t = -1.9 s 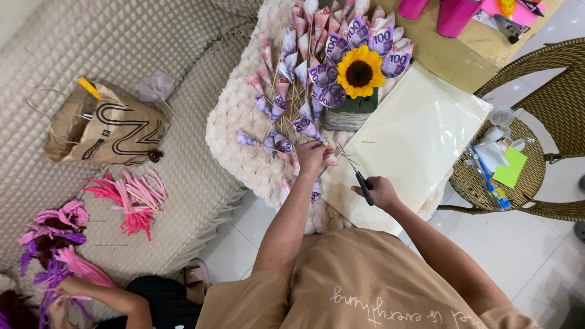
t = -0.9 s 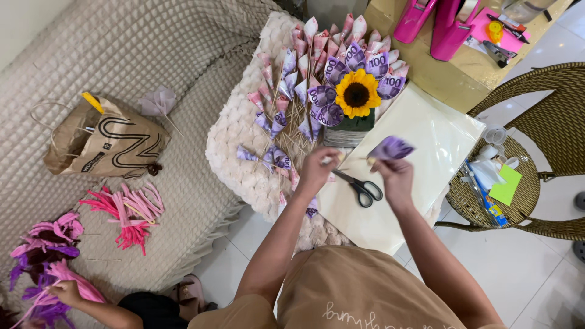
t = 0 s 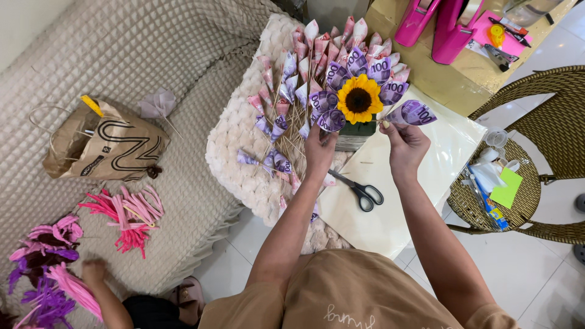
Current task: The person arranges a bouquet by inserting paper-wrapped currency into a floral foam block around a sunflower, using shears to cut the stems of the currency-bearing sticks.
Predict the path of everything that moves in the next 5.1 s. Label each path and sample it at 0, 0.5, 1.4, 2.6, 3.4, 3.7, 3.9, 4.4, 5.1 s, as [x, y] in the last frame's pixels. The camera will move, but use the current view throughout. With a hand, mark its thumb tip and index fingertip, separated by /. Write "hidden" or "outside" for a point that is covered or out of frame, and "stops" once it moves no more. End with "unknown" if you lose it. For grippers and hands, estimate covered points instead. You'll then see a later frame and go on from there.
purple banknote cone on a stick: [410, 114] [402, 116] [405, 108] [401, 114] [394, 115] [392, 115] [389, 116] stops
left hand: [335, 134]/[324, 119] [336, 129]/[330, 119] [334, 127]/[330, 117] [339, 129]/[333, 116] [341, 128]/[335, 117] [339, 129]/[334, 117] [340, 131]/[334, 117] [339, 129]/[333, 115] [292, 140]/[289, 131]
right hand: [383, 122]/[386, 124] [378, 122]/[381, 117] [380, 117]/[383, 111] [381, 120]/[380, 110] [374, 117]/[377, 109] [370, 118]/[374, 109] [364, 118]/[374, 108] [363, 116]/[375, 106] [381, 163]/[383, 161]

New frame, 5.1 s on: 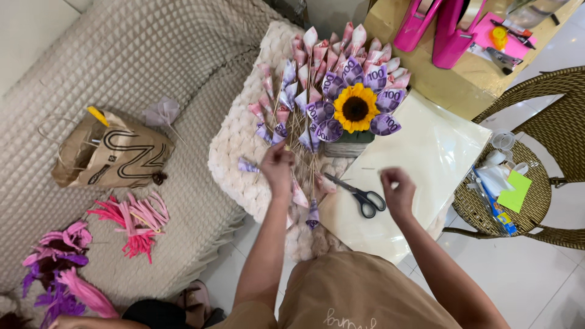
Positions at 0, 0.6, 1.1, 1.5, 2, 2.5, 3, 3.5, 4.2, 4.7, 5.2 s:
black-handled scissors: [360, 196] [358, 202] [363, 220] [340, 212] [346, 206] [350, 206] [360, 213] [365, 205] stops
purple banknote cone on a stick: [312, 139] [312, 139] [293, 139] [286, 147] [289, 154] [296, 159] [295, 161] [360, 180] [391, 147] [380, 144] [372, 143]
left hand: [289, 151]/[286, 142] [313, 165]/[311, 165] [306, 156]/[303, 151] [310, 166]/[309, 160] [318, 171]/[316, 169] [323, 171]/[320, 171] [321, 174]/[319, 172] [343, 184]/[349, 184] [329, 146]/[319, 129] [332, 139]/[324, 123] [334, 137]/[324, 121]
right hand: [380, 173]/[382, 171] [365, 218]/[371, 213] [358, 238]/[362, 233] [333, 227]/[337, 238] [336, 217]/[348, 225] [340, 217]/[352, 225] [357, 227]/[372, 229] [348, 188]/[352, 182] [371, 150]/[375, 146] [362, 146]/[367, 140] [357, 142]/[363, 139]

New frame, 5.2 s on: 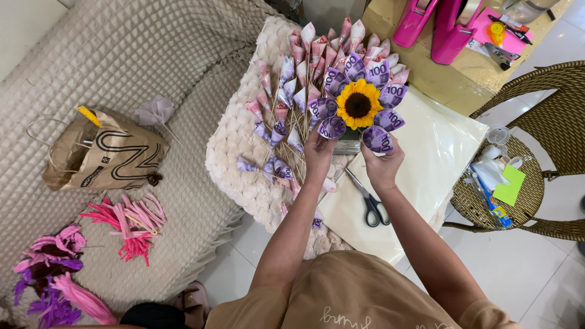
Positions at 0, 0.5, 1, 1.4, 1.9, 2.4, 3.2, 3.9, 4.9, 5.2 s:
purple banknote cone on a stick: [378, 140] [389, 140] [386, 137] [378, 133] [384, 133] [399, 138] [390, 130] [381, 130] [392, 137] [382, 134]
right hand: [363, 140]/[369, 136] [370, 143]/[373, 138] [367, 141]/[370, 136] [363, 136]/[367, 132] [368, 139]/[372, 136] [377, 143]/[380, 137] [371, 139]/[374, 131] [365, 137]/[367, 130] [372, 141]/[375, 136] [365, 138]/[370, 133]

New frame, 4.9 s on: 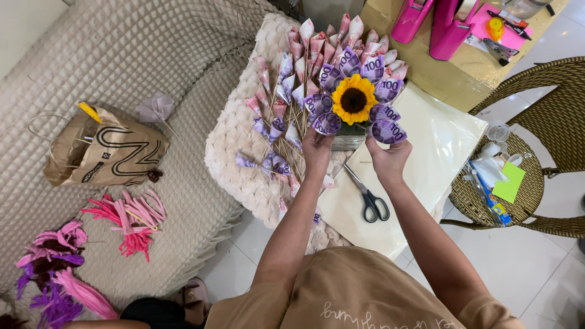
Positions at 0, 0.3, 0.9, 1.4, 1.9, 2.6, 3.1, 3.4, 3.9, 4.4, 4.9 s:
black-handled scissors: [368, 196] [368, 196] [368, 196] [368, 196] [368, 196] [368, 196] [368, 196] [368, 196] [363, 197] [374, 199] [341, 221]
purple banknote cone on a stick: [388, 132] [378, 129] [372, 131] stops
purple banknote cone on a stick: [244, 160] [244, 160] [244, 160] [244, 160] [244, 160] [244, 160] [244, 160] [244, 160] [242, 162] [242, 157] [271, 155]
left hand: [334, 131]/[326, 117] [336, 130]/[326, 114] [337, 133]/[327, 115] [339, 132]/[330, 116] [340, 131]/[330, 115] [335, 134]/[325, 117] [381, 233]/[387, 217] [340, 213]/[337, 189] [259, 164]/[259, 167] [255, 169]/[255, 171] [297, 171]/[293, 169]
right hand: [367, 135]/[370, 130] [361, 133]/[365, 127] [360, 131]/[364, 129] [359, 128]/[362, 127] [358, 128]/[362, 126] [368, 141]/[378, 130] [357, 192]/[356, 203] [357, 206]/[339, 207] [367, 214]/[376, 206] [380, 219]/[380, 210] [338, 241]/[343, 244]

